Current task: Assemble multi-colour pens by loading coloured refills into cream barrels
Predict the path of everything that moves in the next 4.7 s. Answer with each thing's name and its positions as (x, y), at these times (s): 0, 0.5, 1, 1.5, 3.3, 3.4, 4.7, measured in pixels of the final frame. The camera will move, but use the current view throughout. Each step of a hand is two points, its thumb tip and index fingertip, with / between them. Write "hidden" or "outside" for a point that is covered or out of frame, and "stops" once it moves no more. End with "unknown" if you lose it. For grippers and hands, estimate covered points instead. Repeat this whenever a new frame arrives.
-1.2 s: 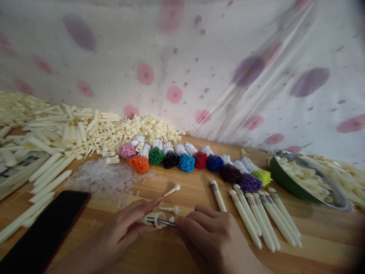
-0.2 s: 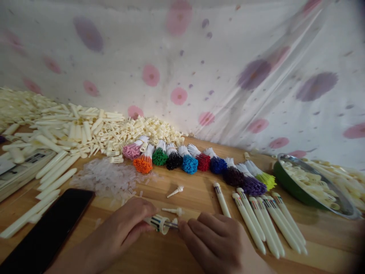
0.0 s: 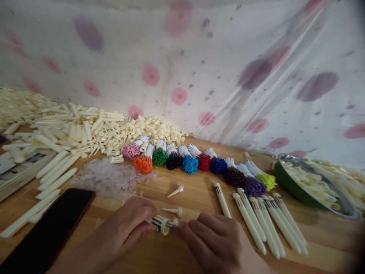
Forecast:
cream slotted pen barrel: (156, 223) (155, 220) (154, 221) (153, 222) (149, 206) (150, 206) (151, 209)
purple-blue tweezers: (176, 227) (175, 225) (179, 226) (179, 225) (198, 197) stops
left hand: (146, 223)/(159, 217) (146, 218)/(158, 214) (147, 221)/(157, 213) (148, 223)/(158, 214) (150, 211)/(148, 206) (150, 212)/(149, 206) (151, 213)/(152, 210)
right hand: (188, 233)/(180, 231) (189, 233)/(179, 228) (191, 231)/(187, 234) (188, 231)/(188, 239) (208, 154)/(210, 153) (205, 154)/(208, 153) (209, 164)/(212, 167)

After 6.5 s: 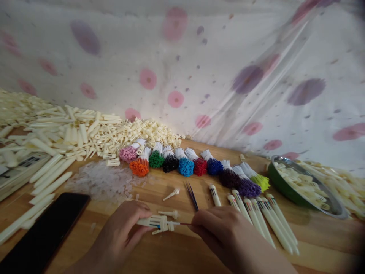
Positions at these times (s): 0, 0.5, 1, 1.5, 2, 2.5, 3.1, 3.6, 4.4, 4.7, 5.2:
cream slotted pen barrel: (153, 221) (153, 222) (156, 228) (152, 223) (145, 209) (142, 205) (144, 207) (148, 211) (153, 219) (149, 221) (149, 219)
purple-blue tweezers: (192, 198) (192, 198) (192, 198) (192, 195) (195, 191) (178, 216) (176, 217) (169, 216) (169, 222) (171, 222) (175, 223)
red-tipped pen refill: (175, 223) (175, 225) (168, 224) (161, 224) (155, 209) (153, 205) (156, 207) hidden hidden hidden hidden
left hand: (149, 223)/(154, 217) (148, 222)/(153, 217) (151, 227)/(157, 221) (147, 224)/(149, 221) (138, 212)/(142, 206) (132, 208)/(140, 202) (134, 208)/(142, 204) (141, 214)/(148, 203) (144, 220)/(152, 208) (149, 223)/(154, 213) (146, 223)/(151, 212)
right hand: (195, 223)/(198, 236) (195, 223)/(197, 240) (175, 232)/(175, 239) (188, 202)/(191, 194) (189, 189)/(185, 190) (170, 217)/(163, 220) (171, 216)/(164, 219) (177, 217)/(170, 221) (179, 226)/(170, 229) (180, 222)/(175, 226) (182, 225)/(177, 232)

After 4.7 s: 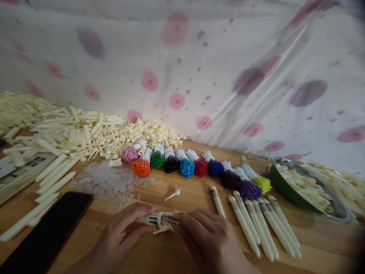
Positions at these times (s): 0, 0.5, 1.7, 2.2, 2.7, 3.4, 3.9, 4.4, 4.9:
cream slotted pen barrel: (151, 220) (150, 219) (152, 222) (151, 219) (151, 220) (142, 209) (122, 187) (105, 183) (120, 187)
purple-blue tweezers: (172, 221) (177, 221) (174, 223) (176, 223) (175, 224) (195, 188) (154, 186) (115, 214) (115, 214)
left hand: (150, 222)/(155, 213) (147, 222)/(152, 212) (148, 225)/(155, 215) (148, 222)/(153, 213) (148, 221)/(154, 212) (143, 211)/(141, 206) (131, 187)/(128, 180) (120, 180)/(116, 173) (131, 187)/(133, 179)
right hand: (180, 222)/(175, 226) (182, 224)/(178, 231) (183, 229)/(173, 232) (182, 226)/(174, 229) (182, 228)/(173, 236) (196, 188)/(197, 193) (161, 187)/(165, 190) (142, 179)/(149, 181) (212, 161)/(215, 161)

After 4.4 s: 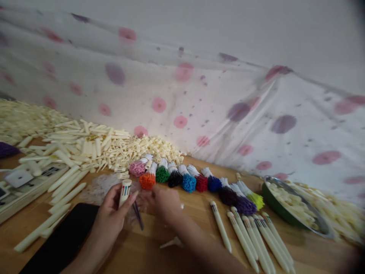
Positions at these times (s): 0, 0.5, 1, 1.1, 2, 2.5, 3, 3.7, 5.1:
cream slotted pen barrel: (124, 193) (135, 198) (140, 203) (141, 207) (153, 217) (151, 213) (115, 206) (98, 210) (140, 226)
purple-blue tweezers: (137, 213) (137, 213) (137, 213) (137, 213) hidden hidden hidden (125, 158) (167, 232)
blue-tipped pen refill: hidden hidden (218, 182) (222, 186) (175, 221) (160, 213) hidden hidden hidden
left hand: (138, 191)/(132, 185) (146, 198)/(145, 191) (147, 204)/(146, 196) (148, 208)/(148, 202) (146, 217)/(162, 206) (146, 212)/(161, 203) (114, 208)/(123, 195) (103, 212)/(109, 200) (136, 228)/(148, 214)
right hand: (150, 192)/(156, 195) (212, 177)/(215, 177) (215, 182)/(217, 185) (218, 186)/(220, 193) (184, 219)/(192, 226) (162, 199)/(166, 215) unknown

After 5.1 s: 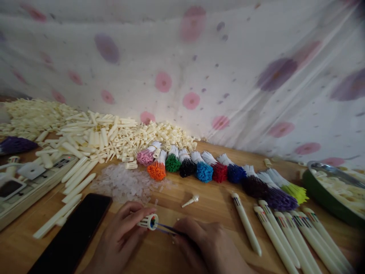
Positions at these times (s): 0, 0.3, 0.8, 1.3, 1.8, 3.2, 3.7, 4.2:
cream slotted pen barrel: (146, 222) (147, 223) (147, 224) (151, 230) (153, 238) hidden (140, 211) (140, 213)
purple-blue tweezers: (176, 232) (175, 233) (170, 233) (171, 235) (172, 240) (196, 194) stops
left hand: (142, 223)/(154, 209) (141, 223)/(155, 210) (143, 225)/(156, 212) (146, 231)/(160, 213) (150, 242)/(155, 228) unknown
right hand: (178, 235)/(174, 240) (177, 237)/(172, 241) (176, 235)/(173, 244) (179, 242)/(180, 253) (181, 255)/(181, 254) (250, 170)/(250, 176) (254, 178)/(256, 180) (254, 180)/(255, 182)

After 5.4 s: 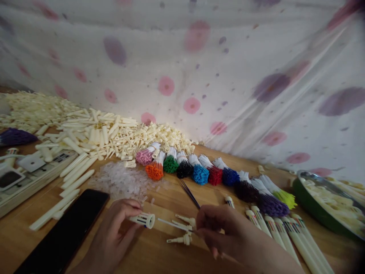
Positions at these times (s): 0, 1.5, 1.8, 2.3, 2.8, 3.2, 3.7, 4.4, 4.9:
cream slotted pen barrel: (142, 219) (150, 230) (149, 228) (144, 220) (142, 217) (139, 213) (140, 214) (145, 220) (146, 221)
purple-blue tweezers: (191, 196) (191, 196) (191, 196) (189, 191) (193, 188) (174, 220) (172, 221) (169, 223) (169, 225)
dark-tipped pen refill: (179, 227) (166, 235) (163, 234) (156, 220) (152, 217) (150, 212) (151, 214) hidden hidden
left hand: (136, 221)/(139, 217) (143, 228)/(148, 228) (140, 227)/(147, 227) (140, 220)/(142, 216) (137, 218)/(139, 214) (135, 215)/(136, 212) (137, 215)/(137, 212) (141, 222)/(145, 215) (143, 223)/(146, 217)
right hand: (197, 232)/(201, 241) (169, 234)/(173, 236) (168, 216)/(167, 223) (187, 196)/(190, 197) (198, 192)/(194, 193) (176, 223)/(171, 224) (173, 223)/(171, 231) (178, 227)/(177, 242) (176, 229)/(174, 238)

